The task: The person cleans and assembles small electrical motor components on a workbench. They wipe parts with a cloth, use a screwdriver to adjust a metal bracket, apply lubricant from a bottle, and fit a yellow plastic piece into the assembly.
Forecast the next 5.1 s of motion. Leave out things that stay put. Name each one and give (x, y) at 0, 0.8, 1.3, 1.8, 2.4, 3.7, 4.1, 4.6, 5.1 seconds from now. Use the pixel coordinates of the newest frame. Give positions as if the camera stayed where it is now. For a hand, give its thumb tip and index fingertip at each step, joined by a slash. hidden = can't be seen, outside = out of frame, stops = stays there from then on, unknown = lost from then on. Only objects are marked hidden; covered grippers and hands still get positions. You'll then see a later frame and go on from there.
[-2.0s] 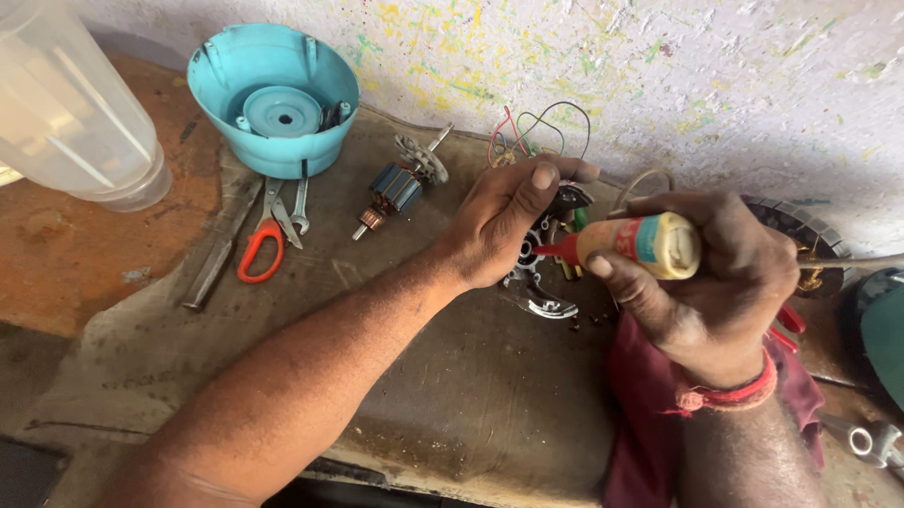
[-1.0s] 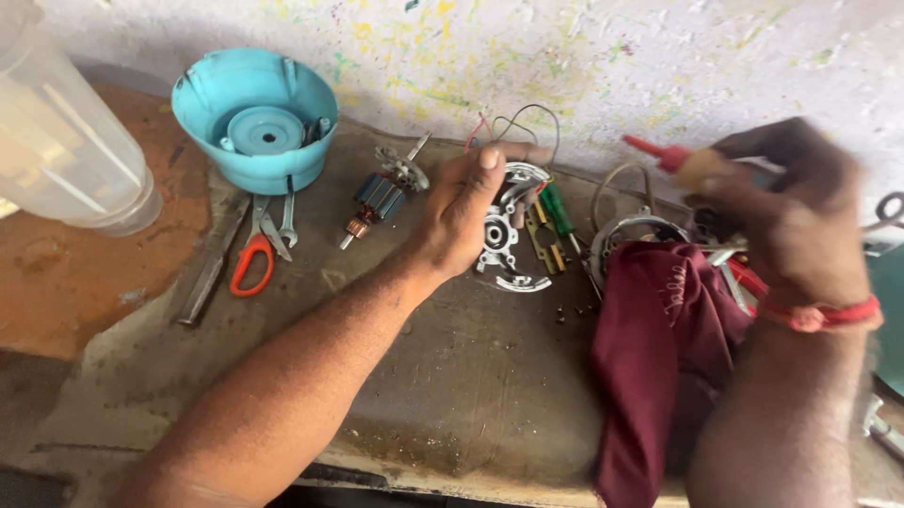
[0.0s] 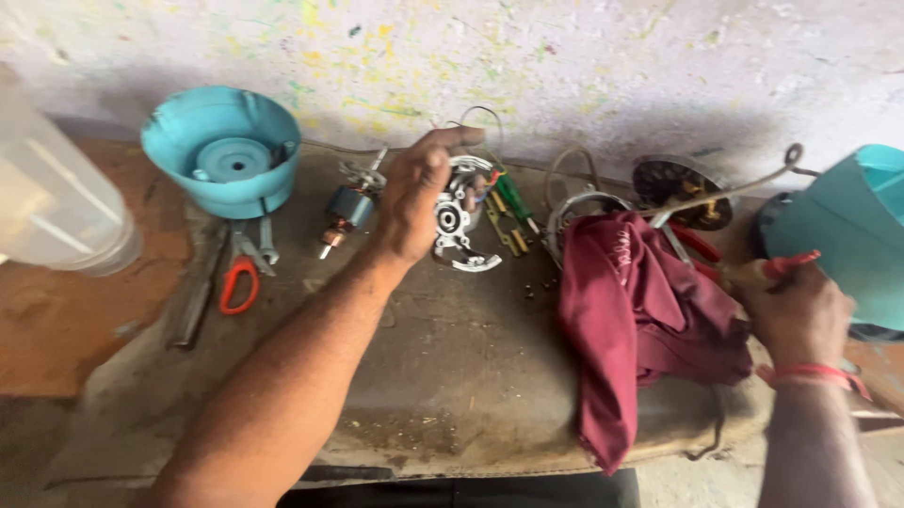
lubricant bottle with red nozzle: (756, 274) (778, 294) (798, 312) stops
silver metal motor bracket: (460, 217) (484, 243) (506, 252) (512, 261) (494, 263) (432, 259) stops
maroon cloth: (636, 313) (665, 301) (622, 304) (625, 307) (604, 313) (681, 280) (681, 280) (681, 280) (678, 273)
yellow plastic brush holder plate: (506, 224) (506, 224) (506, 224) (506, 224) (506, 224) (506, 224) (539, 217) (529, 242) (515, 230)
left hand: (438, 154)/(482, 140) (468, 174)/(511, 177) (503, 199)/(531, 209) (513, 206)/(535, 207) (484, 185)/(520, 188) (491, 269)/(477, 253) (483, 239)/(464, 225) (524, 233)/(513, 234) (516, 217)/(498, 222)
right hand: (732, 278)/(774, 279) (756, 282)/(756, 282) (485, 288)/(485, 262) (505, 321)/(497, 294) (621, 283)/(596, 265) (520, 243)/(525, 225) (578, 236)/(573, 239) (562, 266)/(527, 266) (637, 326)/(652, 326)

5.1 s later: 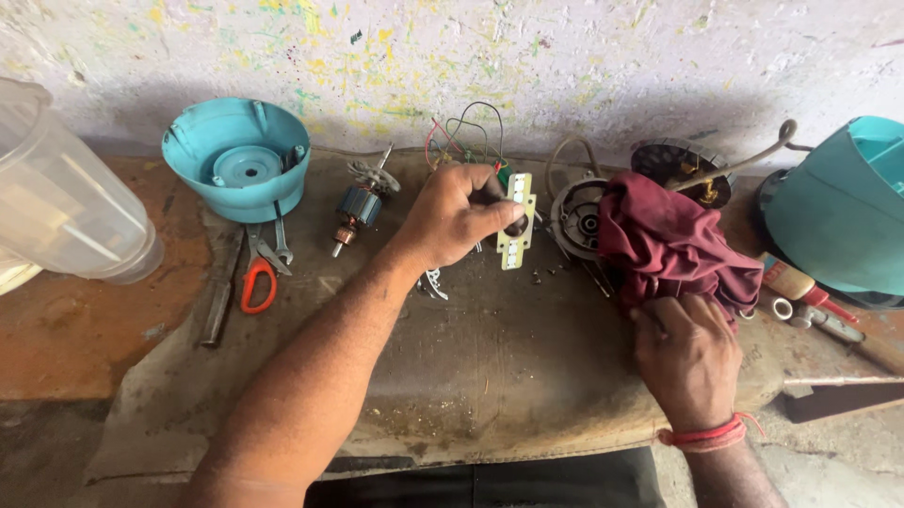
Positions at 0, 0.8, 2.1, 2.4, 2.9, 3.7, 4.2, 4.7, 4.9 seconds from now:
maroon cloth: (672, 254) (649, 278) (652, 272) (659, 272) (645, 274) (663, 275) stops
yellow plastic brush holder plate: (516, 220) (563, 203) (561, 214) (557, 218) (563, 205) (553, 207) (592, 228) (581, 217) (576, 213)
left hand: (517, 210)/(500, 216) (572, 184)/(578, 184) (551, 193)/(569, 204) (533, 190)/(560, 191) (537, 175)/(578, 176) (534, 169)/(566, 174) (579, 210)/(598, 225) (573, 206)/(588, 232) (566, 197)/(570, 230)
right hand: (638, 309)/(651, 309) (575, 339)/(573, 326) (566, 283)/(567, 220) (568, 281)/(562, 232) (678, 254)/(669, 243) (579, 283)/(569, 274) (625, 232)/(631, 220) (589, 246)/(588, 214) (574, 270)/(561, 247)

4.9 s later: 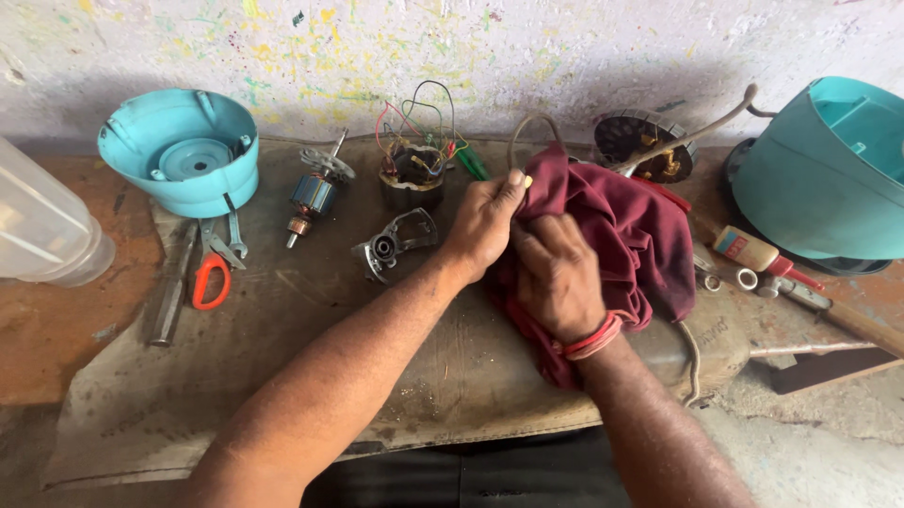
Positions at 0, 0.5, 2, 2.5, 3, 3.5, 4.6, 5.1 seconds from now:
maroon cloth: (614, 250) (613, 256) (602, 253) (609, 256) (601, 254) (613, 254) (614, 255) (592, 261)
yellow plastic brush holder plate: (524, 188) (520, 225) hidden (513, 194) (500, 198) (529, 197) (528, 202) (516, 198)
left hand: (521, 172)/(529, 207) (527, 169)/(546, 204) (514, 178)/(507, 219) (512, 168)/(519, 206) (484, 152)/(521, 168) (502, 166)/(538, 170) (536, 201)/(536, 189) (521, 183)/(525, 175)
right hand: (529, 247)/(513, 225) (566, 214)/(574, 193) (516, 269)/(514, 256) (525, 240)/(519, 202) (583, 217)/(575, 208) (537, 231)/(561, 203) (553, 235)/(549, 190) (592, 229)/(586, 207)

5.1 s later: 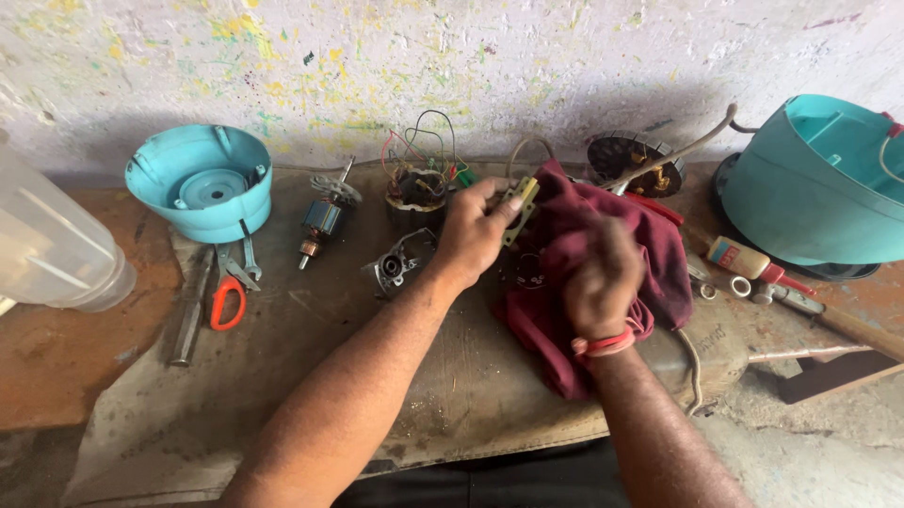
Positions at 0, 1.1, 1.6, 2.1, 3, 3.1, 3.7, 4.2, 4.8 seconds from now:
yellow plastic brush holder plate: (518, 210) (521, 196) (497, 195) (498, 196) (491, 205) (486, 200) (480, 198) (493, 200) (502, 195)
left hand: (522, 196)/(526, 188) (500, 179)/(513, 172) (482, 175)/(497, 167) (491, 169)/(515, 168) (492, 171)/(507, 161) (484, 176)/(494, 161) (479, 172)/(491, 155) (491, 176)/(507, 163) (480, 157)/(530, 139)
right hand: (592, 238)/(585, 216) (564, 249)/(556, 226) (586, 233)/(586, 214) (524, 273)/(501, 243) (509, 266)/(506, 207) (508, 274)/(500, 222) (502, 282)/(491, 220) (502, 276)/(502, 212) (614, 233)/(609, 221)

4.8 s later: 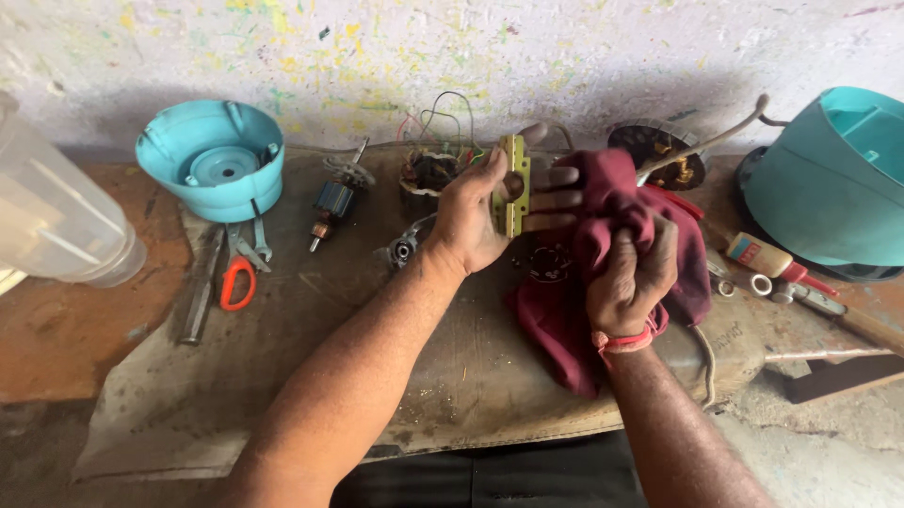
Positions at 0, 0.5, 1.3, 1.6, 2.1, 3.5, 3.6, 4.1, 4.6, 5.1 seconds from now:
yellow plastic brush holder plate: (513, 186) (515, 192) (509, 192) (539, 191) (568, 200) (542, 247) (546, 240) (556, 234) (568, 229) (564, 237)
left hand: (492, 146)/(544, 129) (502, 158)/(540, 148) (493, 156)/(534, 148) (520, 178)/(552, 159) (565, 214)/(578, 195) (558, 265)/(557, 261) (558, 261)/(564, 259) (554, 258)/(575, 251) (560, 254)/(574, 253) (560, 262)/(577, 258)
right hand: (628, 228)/(622, 216) (521, 263)/(529, 193) (599, 229)/(597, 230) (521, 246)/(549, 201) (568, 223)/(571, 227) (545, 234)/(582, 197) (559, 220)/(586, 208) (547, 247)/(566, 218) (647, 193)/(653, 190) (618, 203)/(629, 197)

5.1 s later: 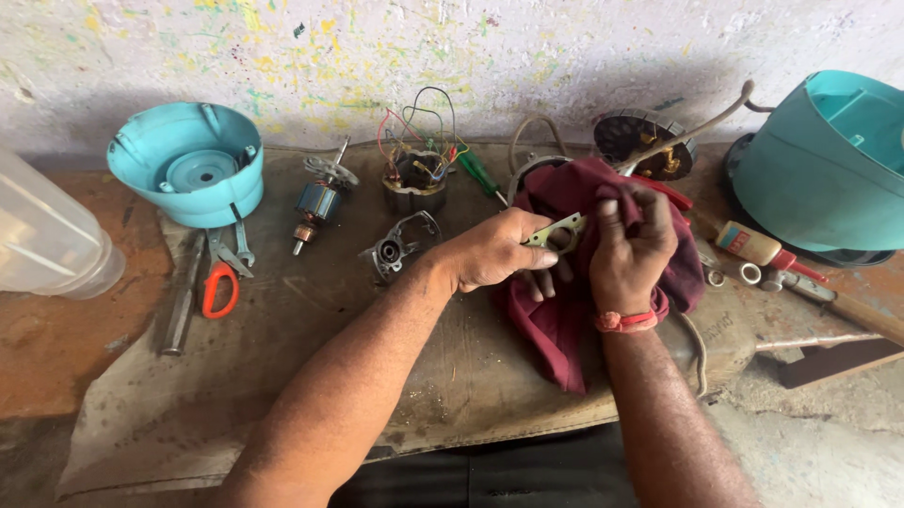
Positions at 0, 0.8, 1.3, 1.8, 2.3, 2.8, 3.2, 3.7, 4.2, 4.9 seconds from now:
yellow plastic brush holder plate: (557, 234) (559, 219) (547, 231) (555, 231) (565, 223) (549, 227) (565, 217) (553, 225) (524, 188) (503, 175)
left hand: (553, 259)/(570, 255) (560, 238)/(563, 193) (561, 240)/(568, 191) (563, 251)/(573, 200) (561, 246)/(575, 197) (554, 234)/(573, 192) (557, 232)/(568, 198) (554, 218)/(554, 218) (514, 177)/(527, 164) (509, 179)/(532, 170)
right hand: (610, 198)/(620, 192) (592, 210)/(602, 199) (566, 215)/(590, 188) (604, 197)/(614, 223) (604, 200)/(606, 202) (573, 225)/(593, 209) (637, 196)/(637, 188) (607, 206)/(609, 205) (558, 240)/(562, 208) (518, 242)/(517, 203)

